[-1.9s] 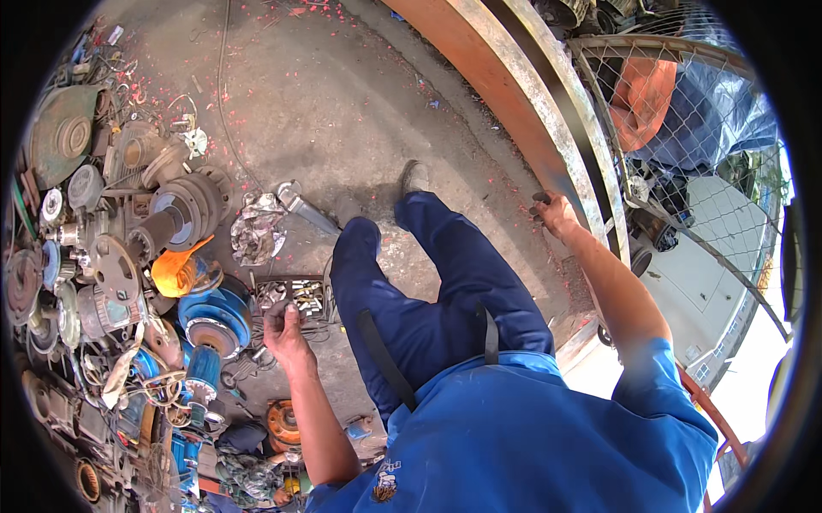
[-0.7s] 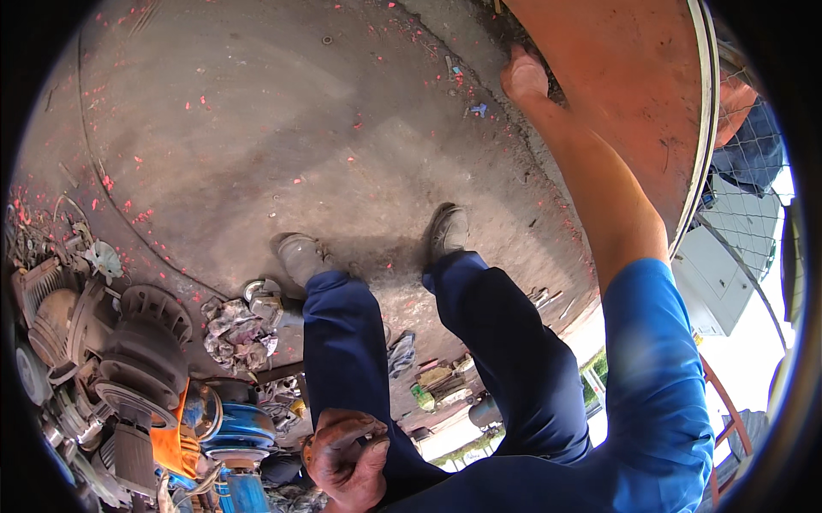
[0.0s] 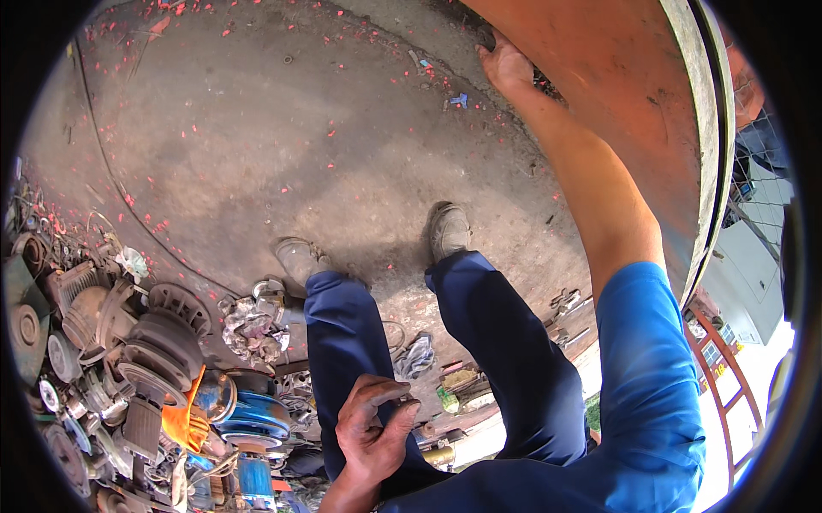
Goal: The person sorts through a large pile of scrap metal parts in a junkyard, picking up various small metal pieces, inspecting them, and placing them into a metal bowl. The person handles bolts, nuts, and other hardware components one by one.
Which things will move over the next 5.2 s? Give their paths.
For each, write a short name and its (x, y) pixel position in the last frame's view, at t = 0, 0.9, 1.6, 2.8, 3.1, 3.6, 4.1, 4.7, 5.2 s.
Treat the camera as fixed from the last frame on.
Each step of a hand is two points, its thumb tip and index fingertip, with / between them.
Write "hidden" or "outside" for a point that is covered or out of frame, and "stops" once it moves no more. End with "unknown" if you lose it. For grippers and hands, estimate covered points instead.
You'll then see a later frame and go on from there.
left hand: (420, 409)/(403, 391) outside unknown
right hand: (478, 49)/(492, 26) outside outside outside outside outside unknown

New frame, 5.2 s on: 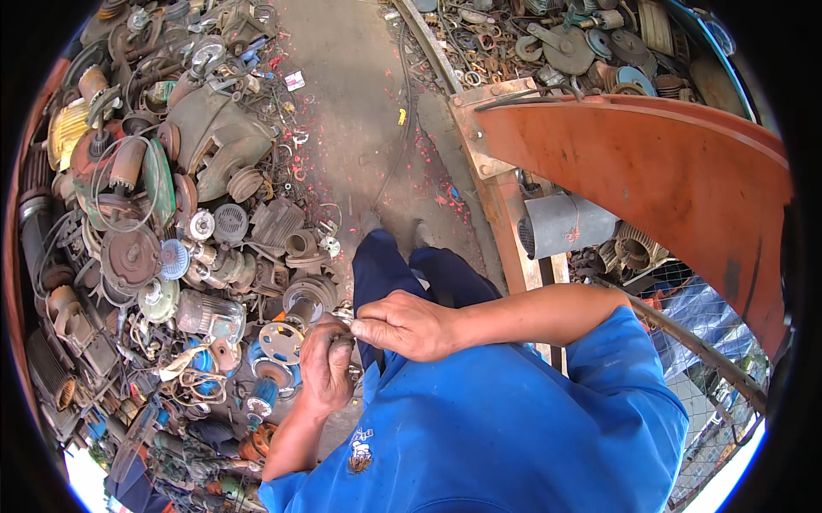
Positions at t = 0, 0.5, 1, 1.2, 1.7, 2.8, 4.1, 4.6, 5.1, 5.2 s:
dark rusty bolt: (351, 324) (274, 165) (233, 40) outside outside hidden hidden hidden hidden hidden
left hand: (347, 344)/(348, 337) (202, 177)/(235, 189) (235, 40)/(233, 44) outside outside outside outside unknown
right hand: (349, 338)/(378, 342) (227, 186)/(252, 164) (235, 24)/(254, 49) outside outside unknown

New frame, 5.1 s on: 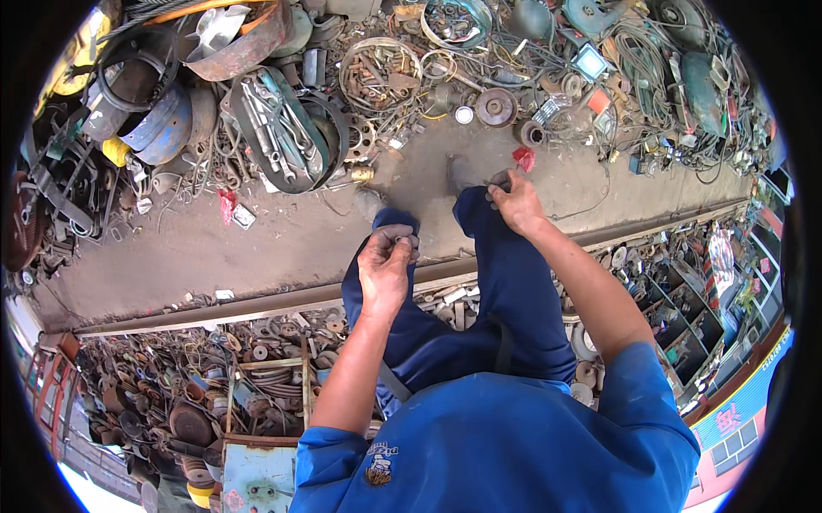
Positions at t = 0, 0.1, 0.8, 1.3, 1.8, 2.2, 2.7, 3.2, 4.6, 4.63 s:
left hand: (406, 239)/(408, 230) (395, 214)/(395, 206) (374, 184)/(365, 182) (370, 200)/(364, 194) (364, 190)/(356, 184) (366, 185)/(364, 175) (367, 183)/(366, 172) (369, 185)/(368, 173) (372, 125)/(370, 119) (374, 126)/(372, 121)
right hand: (490, 188)/(494, 186) (469, 161)/(476, 153) (427, 128)/(425, 121) (386, 90)/(372, 84) (386, 76)/(380, 70) (392, 96)/(394, 93) (396, 93)/(394, 89) (403, 91)/(401, 90) (387, 119)/(381, 109) (387, 118)/(382, 109)

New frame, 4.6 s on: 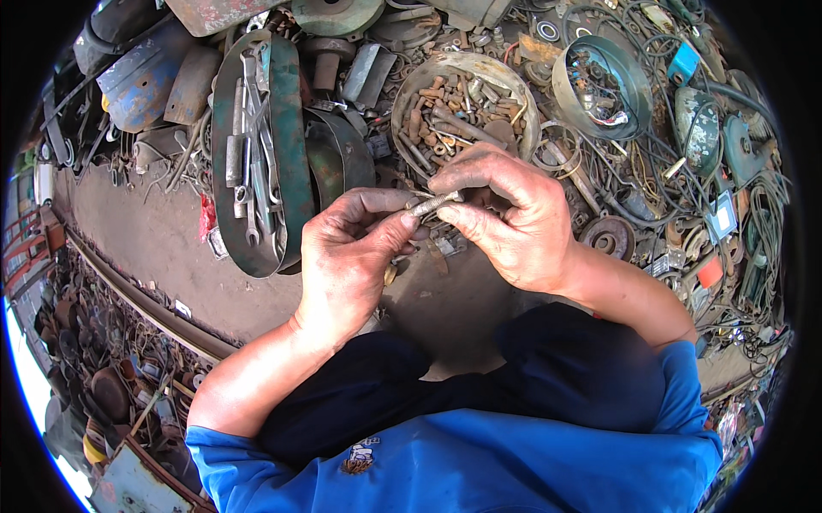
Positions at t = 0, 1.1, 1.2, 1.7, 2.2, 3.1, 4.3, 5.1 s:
small metal nut: (412, 204) (378, 243) (385, 260) (394, 284) (395, 286) (397, 285) (434, 278) (436, 262)
silver threaded bolt: (435, 203) (393, 241) (402, 254) (414, 273) (415, 279) (417, 282) (418, 276) (425, 263)
left hand: (411, 215)/(412, 201) (393, 263)/(381, 237) (402, 274)/(394, 248) (421, 299)/(399, 261) (422, 300)/(409, 274) (422, 299)/(408, 270) (401, 249)/(418, 244) (410, 253)/(416, 245)
right hand: (442, 211)/(438, 186) (414, 247)/(425, 241) (416, 237)/(428, 255) (425, 256)/(441, 271) (419, 291)/(430, 281) (428, 293)/(442, 276) (425, 300)/(448, 271) (427, 285)/(439, 260)

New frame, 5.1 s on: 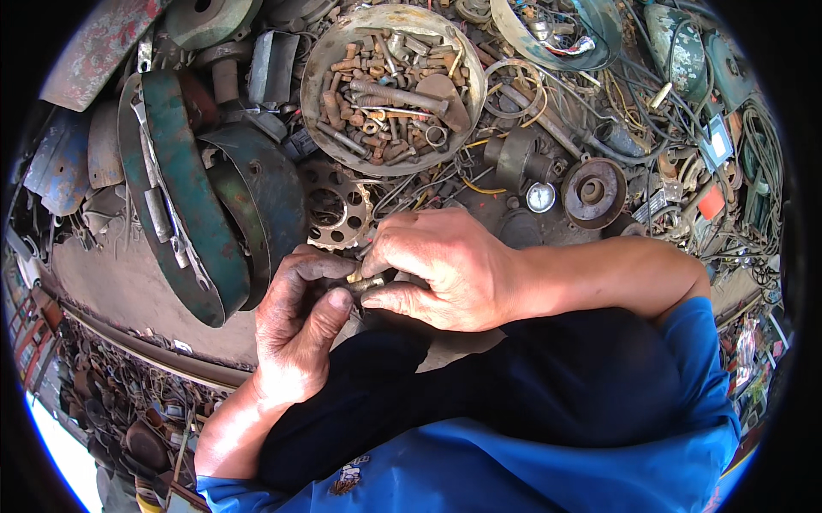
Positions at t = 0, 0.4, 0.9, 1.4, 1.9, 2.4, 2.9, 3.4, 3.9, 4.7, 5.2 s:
small metal nut: (378, 280) (380, 290) (369, 297) (367, 329) hidden hidden hidden hidden (361, 227) hidden hidden
silver threaded bolt: (365, 285) (365, 292) (365, 297) (355, 318) (380, 294) (364, 270) (327, 248) (340, 201) (359, 229) (376, 264) (379, 299)
thin yellowish rod: hidden hidden hidden hidden hidden (389, 102) (376, 195) (373, 130) stops
left hand: (338, 285)/(351, 265) (332, 294)/(354, 278) (354, 305)/(351, 297) (360, 319)/(359, 309) (388, 308)/(387, 300) (363, 277)/(373, 272) (348, 240)/(351, 249) (339, 217)/(350, 184) (345, 239)/(349, 216) (380, 287)/(380, 271) (387, 315)/(383, 300)
right hand: (378, 303)/(381, 276) (379, 312)/(387, 289) (391, 229)/(379, 186) (414, 50)/(404, 35) (398, 114)/(385, 109) (384, 100)/(388, 85) (392, 168)/(373, 144) (403, 168)/(398, 155) (369, 246)/(361, 208) (385, 280)/(395, 259) (390, 300)/(397, 285)

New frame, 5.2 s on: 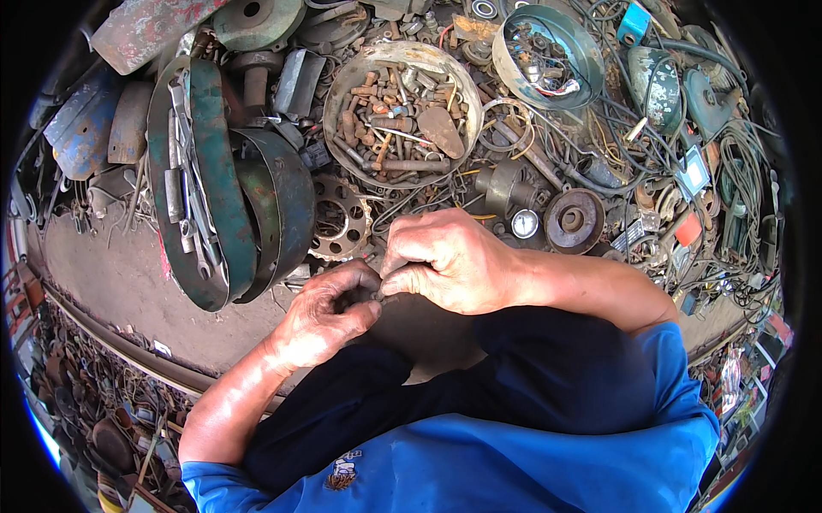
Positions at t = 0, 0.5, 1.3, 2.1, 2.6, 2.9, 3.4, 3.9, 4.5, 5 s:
silver threaded bolt: (379, 295) (279, 319) hidden hidden hidden (473, 224) hidden hidden hidden (466, 183)
flat rusty oval plate: (439, 130) (422, 105) (402, 79) (381, 83) stops
left hand: (384, 312)/(380, 300) (286, 323)/(287, 319) (267, 340)/(264, 331) (445, 288)/(469, 251) (442, 140)/(451, 119) (387, 168)/(390, 164) (438, 140)/(437, 118) (403, 150)/(389, 147) (440, 99)/(435, 87) (414, 111)/(424, 109)
right hand: (390, 292)/(397, 279) (430, 135)/(429, 122) (436, 66)/(450, 55) (430, 184)/(389, 224) (458, 237)/(457, 246) (471, 239)/(448, 226) (467, 246)/(447, 243) (463, 249)/(448, 251) (460, 246)/(448, 248) (458, 197)/(451, 182)

